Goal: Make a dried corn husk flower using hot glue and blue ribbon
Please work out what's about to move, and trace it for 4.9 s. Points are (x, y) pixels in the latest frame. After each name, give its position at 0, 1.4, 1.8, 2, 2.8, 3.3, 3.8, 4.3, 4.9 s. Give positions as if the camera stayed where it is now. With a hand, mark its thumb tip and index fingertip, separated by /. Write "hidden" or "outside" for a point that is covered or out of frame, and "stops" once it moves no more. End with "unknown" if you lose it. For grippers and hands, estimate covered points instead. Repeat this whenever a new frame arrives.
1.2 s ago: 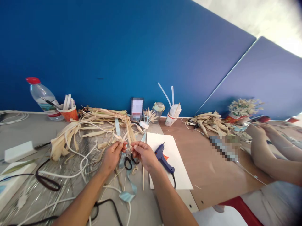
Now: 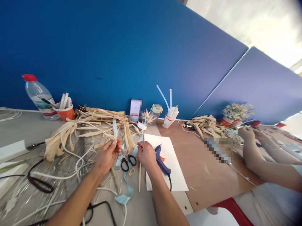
small corn husk flower: (115, 139) (115, 140) (123, 145) (129, 156) (114, 142) (111, 142) (117, 144) (118, 146) (113, 139)
long light blue ribbon: (127, 187) (144, 152) (140, 149) (139, 147) (130, 145) (129, 144) (128, 149) (144, 139) (155, 143)
left hand: (119, 141)/(121, 141) (118, 141)/(121, 142) (124, 149)/(126, 152) (128, 161)/(131, 166) (115, 145)/(118, 146) (111, 143)/(113, 144) (118, 150)/(120, 153) (118, 153)/(119, 159) (115, 142)/(115, 143)
right hand: (140, 146)/(136, 145) (150, 137)/(152, 135) (148, 140)/(146, 133) (144, 141)/(144, 133) (145, 141)/(143, 134) (154, 138)/(154, 131) (131, 150)/(126, 148) (153, 134)/(154, 139) (162, 133)/(158, 133)

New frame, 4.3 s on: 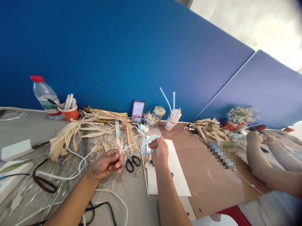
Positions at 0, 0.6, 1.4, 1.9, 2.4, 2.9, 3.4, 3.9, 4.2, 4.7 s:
small corn husk flower: (120, 148) (116, 141) (113, 138) (117, 141) (124, 143) (127, 144) stops
long light blue ribbon: (147, 142) (157, 146) (131, 144) (129, 148) (134, 166) (139, 166) (139, 167) (138, 169) stops
left hand: (121, 155)/(121, 161) (118, 143)/(118, 145) (113, 142)/(113, 142) (116, 142)/(118, 143) (125, 148)/(128, 150) (127, 148)/(128, 149) (128, 150)/(126, 145) (128, 151)/(125, 149) stops
right hand: (156, 137)/(157, 142) (165, 135)/(160, 136) (138, 150)/(135, 146) (135, 154)/(132, 144) unknown

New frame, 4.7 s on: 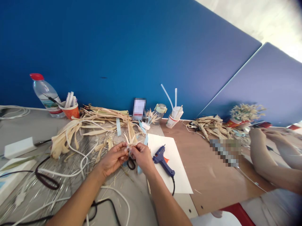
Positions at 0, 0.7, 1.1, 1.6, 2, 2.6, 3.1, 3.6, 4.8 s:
small corn husk flower: (130, 143) (129, 144) (123, 138) (117, 137) (120, 138) (118, 137) (115, 135) (116, 136) (120, 138)
long light blue ribbon: (140, 168) (140, 167) (134, 145) (138, 156) (139, 158) (144, 146) (149, 150) (148, 149) (130, 150)
left hand: (129, 150)/(128, 147) (128, 148)/(126, 146) (125, 145)/(122, 143) (119, 142)/(116, 140) (122, 143)/(120, 141) (119, 142)/(116, 139) (117, 141)/(114, 139) (118, 141)/(115, 140) (121, 145)/(119, 142)
right hand: (131, 147)/(131, 152) (131, 147)/(130, 150) (141, 145)/(139, 140) (146, 140)/(146, 134) (145, 137)/(142, 134) (153, 130)/(151, 130) (128, 140)/(129, 142) unknown

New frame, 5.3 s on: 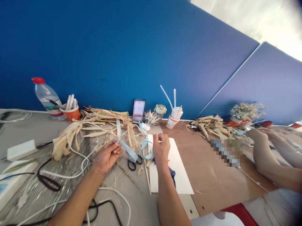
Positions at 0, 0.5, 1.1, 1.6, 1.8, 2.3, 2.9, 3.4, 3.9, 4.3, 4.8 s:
small corn husk flower: (118, 139) (124, 139) (128, 141) (124, 138) (113, 135) (117, 137) stops
long light blue ribbon: (134, 154) (149, 149) (150, 150) (133, 154) (134, 147) (141, 151) (141, 150) (137, 155) (131, 163) (129, 165) (130, 162)
blue hot glue gun: (169, 168) (169, 168) (169, 168) (169, 168) (169, 168) (158, 163) (162, 157) (140, 148) (129, 149) stops
left hand: (120, 144)/(116, 143) (124, 146)/(122, 145) (128, 147)/(126, 145) (124, 145)/(122, 142) (116, 140)/(113, 138) (119, 142)/(117, 139) stops
right hand: (154, 134)/(154, 140) (128, 147)/(126, 141) (130, 147)/(126, 149) (135, 143)/(134, 140) (141, 139)/(140, 136) (161, 153)/(161, 151) (167, 162)/(167, 157) (143, 154)/(141, 149) (131, 156)/(130, 154) stops

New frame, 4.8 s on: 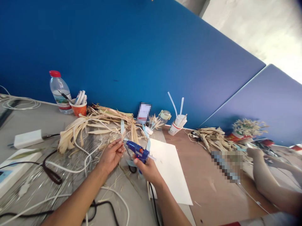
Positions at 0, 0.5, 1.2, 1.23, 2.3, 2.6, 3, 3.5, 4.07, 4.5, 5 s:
small corn husk flower: (123, 138) (123, 138) (123, 139) (123, 139) (123, 139) (124, 139) (124, 138) (126, 138) (131, 141) stops
long light blue ribbon: (132, 164) (132, 164) (132, 165) (132, 165) (132, 168) (136, 163) (147, 164) (148, 164) (147, 171) (154, 165) (152, 163)
blue hot glue gun: (138, 151) (139, 150) (139, 151) (139, 151) (138, 152) (143, 149) (158, 145) (165, 153) (168, 157) stops
left hand: (124, 142)/(122, 141) (124, 142)/(122, 141) (124, 142)/(122, 141) (124, 142)/(122, 141) (124, 142)/(121, 141) (124, 142)/(122, 141) (124, 144)/(123, 141) (127, 145)/(125, 142) (130, 147)/(129, 144) (128, 146)/(130, 144) (126, 145)/(128, 144)
right hand: (134, 159)/(133, 158) (135, 158)/(133, 159) (134, 159)/(134, 161) (134, 159)/(134, 161) (135, 160)/(135, 163) (137, 155)/(136, 155) (153, 153)/(152, 150) (168, 158)/(169, 153) (134, 149)/(133, 147) (129, 148)/(129, 147) (133, 146)/(132, 146)

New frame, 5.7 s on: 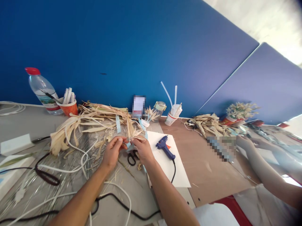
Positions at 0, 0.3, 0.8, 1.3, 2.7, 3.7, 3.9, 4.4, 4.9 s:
small corn husk flower: (129, 137) (131, 140) (132, 140) (130, 141) (125, 138) (118, 138) (119, 136) stops
long light blue ribbon: (143, 161) (145, 166) (145, 167) (151, 157) (145, 164) (145, 156) stops
left hand: (125, 139)/(127, 139) (129, 143)/(129, 142) (130, 144)/(130, 141) (126, 143)/(128, 141) (127, 140)/(124, 142) (120, 138)/(119, 140) (120, 138)/(118, 139) (118, 137)/(117, 137) (120, 138)/(118, 136)
right hand: (131, 139)/(131, 141) (129, 144)/(128, 144) (131, 144)/(129, 145) (128, 142)/(127, 145) (130, 145)/(133, 147) (141, 139)/(141, 138) (158, 140)/(157, 138) (177, 148)/(175, 148) (170, 149)/(172, 149)

